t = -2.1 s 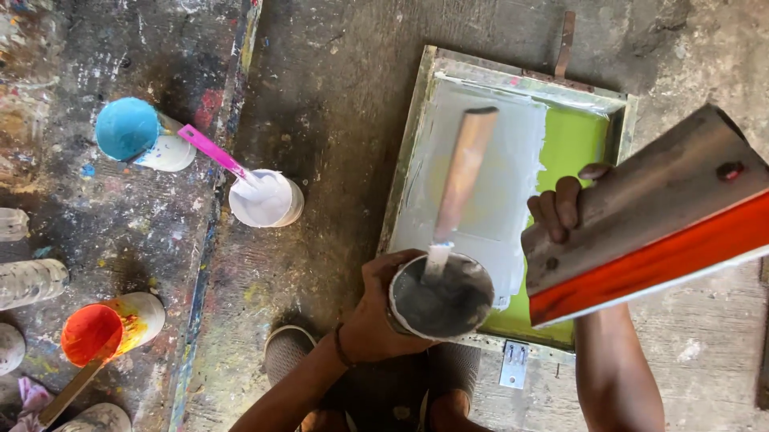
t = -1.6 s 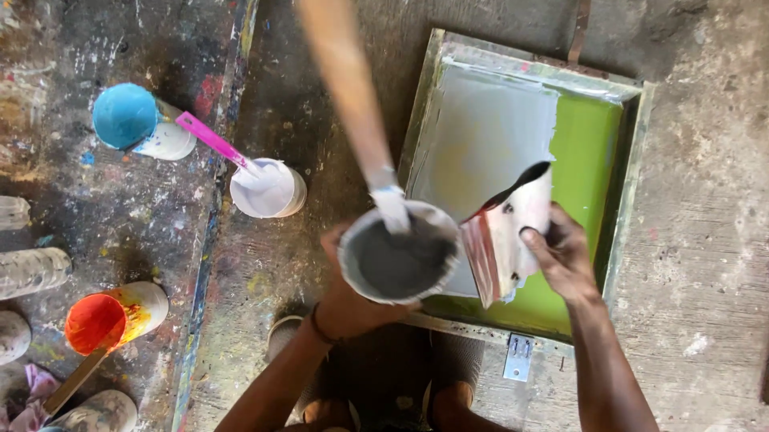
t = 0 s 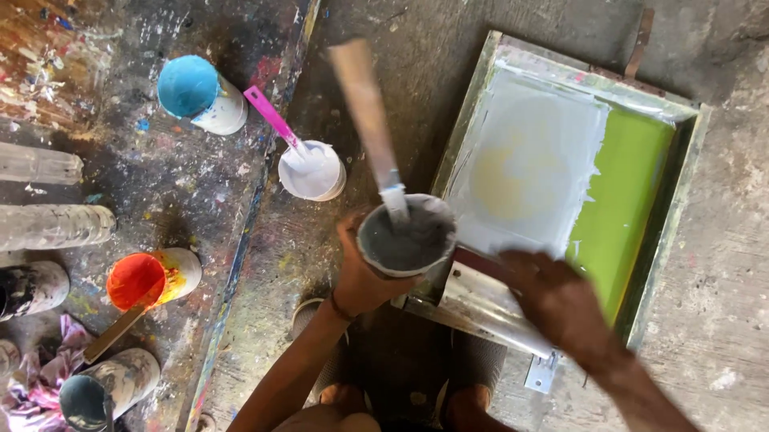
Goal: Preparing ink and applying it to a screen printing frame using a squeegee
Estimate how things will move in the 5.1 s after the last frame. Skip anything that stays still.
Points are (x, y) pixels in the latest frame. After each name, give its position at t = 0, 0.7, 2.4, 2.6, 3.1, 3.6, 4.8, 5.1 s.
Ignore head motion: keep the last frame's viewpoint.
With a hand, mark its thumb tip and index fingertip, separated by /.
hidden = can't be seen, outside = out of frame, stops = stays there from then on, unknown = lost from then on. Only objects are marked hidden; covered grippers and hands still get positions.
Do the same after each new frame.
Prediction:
cup of gray ink: (406, 236) (433, 246) (370, 151) stops
long metal stirring spatula: (370, 130) (466, 241) (387, 147) (384, 137) (377, 101) stops
cup of white ink: (311, 170) (311, 170) (311, 170) (311, 170) (323, 241) (369, 229) (356, 217) (354, 207)
pink-handled spatula: (276, 122) (276, 122) (276, 122) (276, 122) (314, 160) (381, 210) (448, 185) (482, 162)
left hand: (418, 280)/(363, 209) (447, 285)/(414, 215) (378, 238)/(353, 224) (348, 220)/(285, 211) (367, 255)/(300, 232) (391, 242)/(340, 219) (393, 242)/(329, 212) (384, 237)/(324, 209)
right hand: (509, 277)/(494, 256) (536, 207)/(541, 209) (410, 103)/(426, 124) (374, 106)/(337, 85) (358, 173)/(269, 170) (449, 203)/(450, 209) (505, 201)/(498, 203) (535, 172)/(532, 170)

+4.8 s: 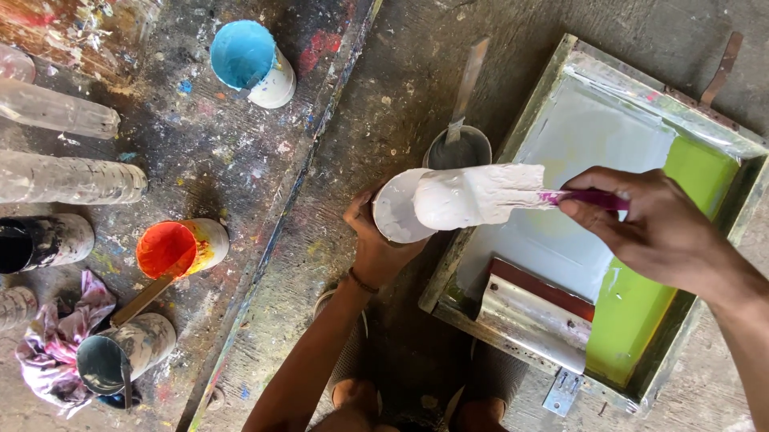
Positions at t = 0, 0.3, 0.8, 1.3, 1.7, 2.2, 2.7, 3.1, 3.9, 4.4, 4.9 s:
cup of white ink: (405, 206) (403, 195) (389, 200) (385, 199) (384, 198) (386, 197) (385, 202) stops
pink-handled spatula: (529, 194) (567, 172) (533, 165) (523, 165) (517, 166) (516, 164) (515, 165) (517, 165) (533, 158) (548, 161) (531, 154)
left hand: (429, 232)/(369, 193) (420, 225)/(362, 188) (405, 228)/(346, 194) (403, 228)/(343, 195) stops
right hand: (569, 213)/(559, 213) (611, 186)/(606, 182) (553, 157)/(566, 165) (538, 165)/(547, 169) (531, 166)/(542, 174) (531, 164)/(542, 173) (530, 162)/(541, 171) (531, 168)/(546, 175) (549, 153)/(565, 163) (572, 153)/(592, 167) (579, 135)/(592, 167)

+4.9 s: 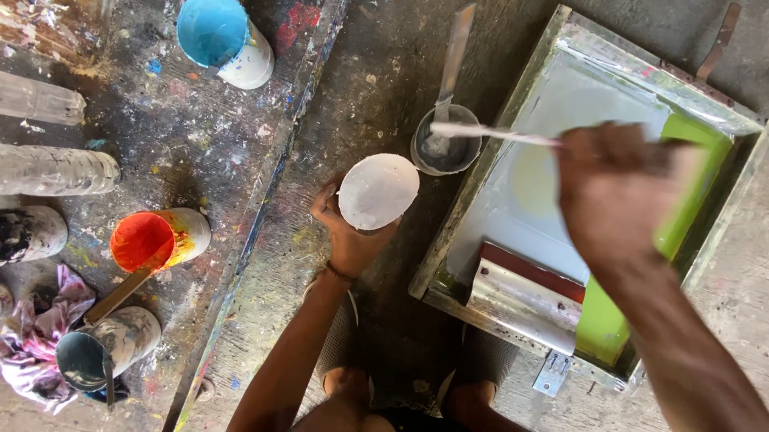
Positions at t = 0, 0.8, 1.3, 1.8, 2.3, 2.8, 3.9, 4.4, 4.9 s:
cup of gray ink: (446, 140) (446, 140) (446, 140) (446, 140) (446, 140) (446, 140) (443, 153) (436, 192) (437, 199)
long metal stirring spatula: (453, 64) (453, 64) (453, 64) (453, 64) (453, 64) (453, 64) (497, 145) (457, 185) (464, 218)
cup of white ink: (379, 192) (378, 193) (378, 192) (385, 193) (393, 201) (364, 200) (386, 85) stops
pink-handled spatula: (535, 140) (546, 144) (518, 150) (602, 137) (414, 201) (375, 180) (419, 37) stops
left hand: (398, 213)/(331, 187) (399, 216)/(334, 187) (398, 215)/(335, 188) (407, 214)/(344, 186) (417, 221)/(352, 187) (405, 212)/(344, 190) (449, 194)/(409, 137) (436, 221)/(409, 168) (439, 220)/(412, 168)
right hand: (585, 121)/(598, 155) (568, 127)/(585, 148) (542, 144)/(555, 163) (673, 146)/(684, 143) (474, 196)/(485, 209) (427, 146)/(431, 161) (505, 145)/(514, 165) (515, 202)/(519, 218) (529, 215)/(538, 227)

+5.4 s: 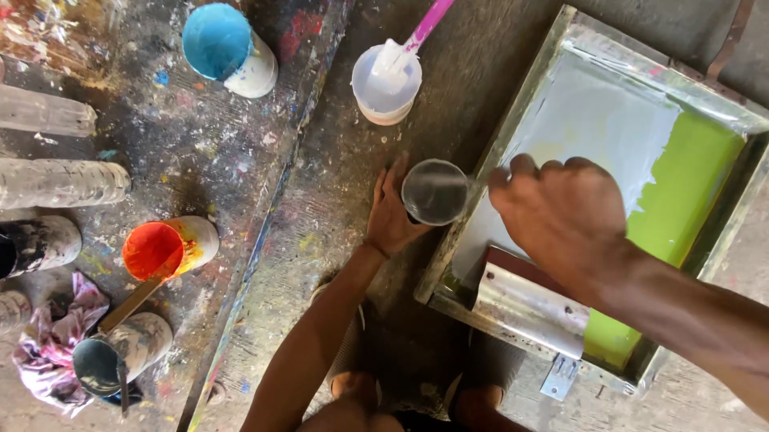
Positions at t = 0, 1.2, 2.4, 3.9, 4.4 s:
long metal stirring spatula: (463, 182) (453, 214) (453, 197) (446, 202) (464, 171)
right hand: (526, 200)/(534, 210) (519, 209)/(532, 234) (515, 197)/(526, 219) (497, 203)/(511, 223) (514, 186)/(534, 224)

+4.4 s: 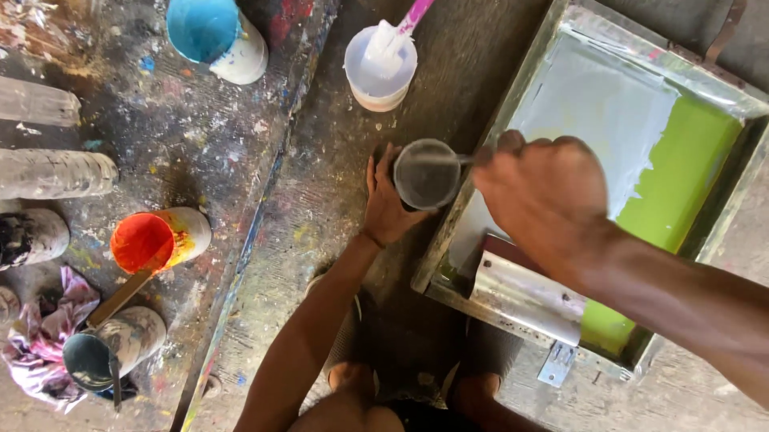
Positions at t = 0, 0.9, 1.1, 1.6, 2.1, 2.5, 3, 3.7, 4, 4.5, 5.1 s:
long metal stirring spatula: (459, 158) (453, 174) (447, 178) (450, 155) (442, 184) (451, 176) (454, 178) (481, 174) (470, 197) (467, 202) (473, 174)
right hand: (510, 173)/(531, 212) (505, 179)/(524, 199) (508, 175)/(521, 194) (505, 164)/(518, 182) (504, 191)/(497, 215) (504, 182)/(498, 198) (512, 170)/(471, 198) (504, 172)/(504, 202) (475, 182)/(465, 195) (475, 188)/(463, 205) (498, 182)/(496, 209)

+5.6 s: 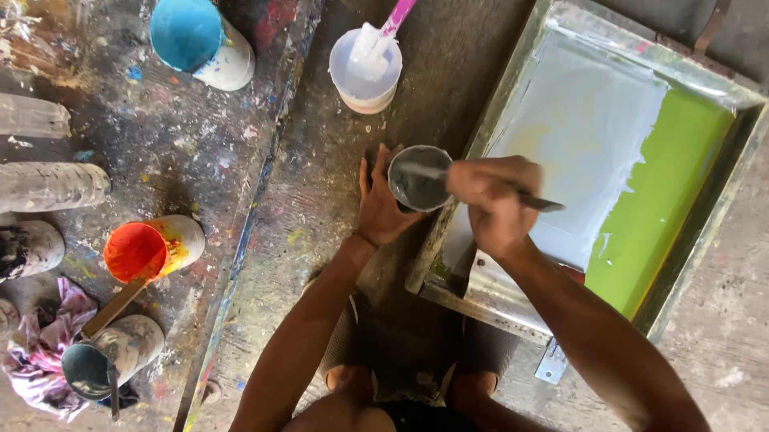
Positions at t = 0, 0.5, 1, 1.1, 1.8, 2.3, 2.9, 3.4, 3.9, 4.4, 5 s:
cup of gray ink: (421, 178) (422, 178) (418, 184) (422, 189) (420, 185) (421, 182) (427, 174) (433, 153) (431, 152) (430, 151) (440, 176)
long metal stirring spatula: (478, 186) (479, 183) (477, 180) (454, 214) (463, 195) (460, 175) (458, 191) (469, 169) (472, 160) (473, 166) (563, 190)
left hand: (432, 206)/(385, 146) (429, 201)/(380, 144) (434, 209)/(380, 146) (437, 212)/(383, 146) (436, 208)/(388, 147) (434, 201)/(402, 154) (437, 192)/(387, 137) (440, 176)/(396, 131) (439, 178)/(395, 128) (437, 177)/(392, 127) (446, 192)/(388, 141)
right hand: (466, 191)/(486, 221) (461, 177)/(460, 205) (472, 180)/(478, 205) (466, 206)/(461, 218) (461, 186)/(454, 199) (447, 154)/(462, 190) (459, 168)/(452, 185) (480, 139)/(475, 171) (475, 136)/(465, 160) (490, 123)/(477, 167) (589, 153)/(573, 202)

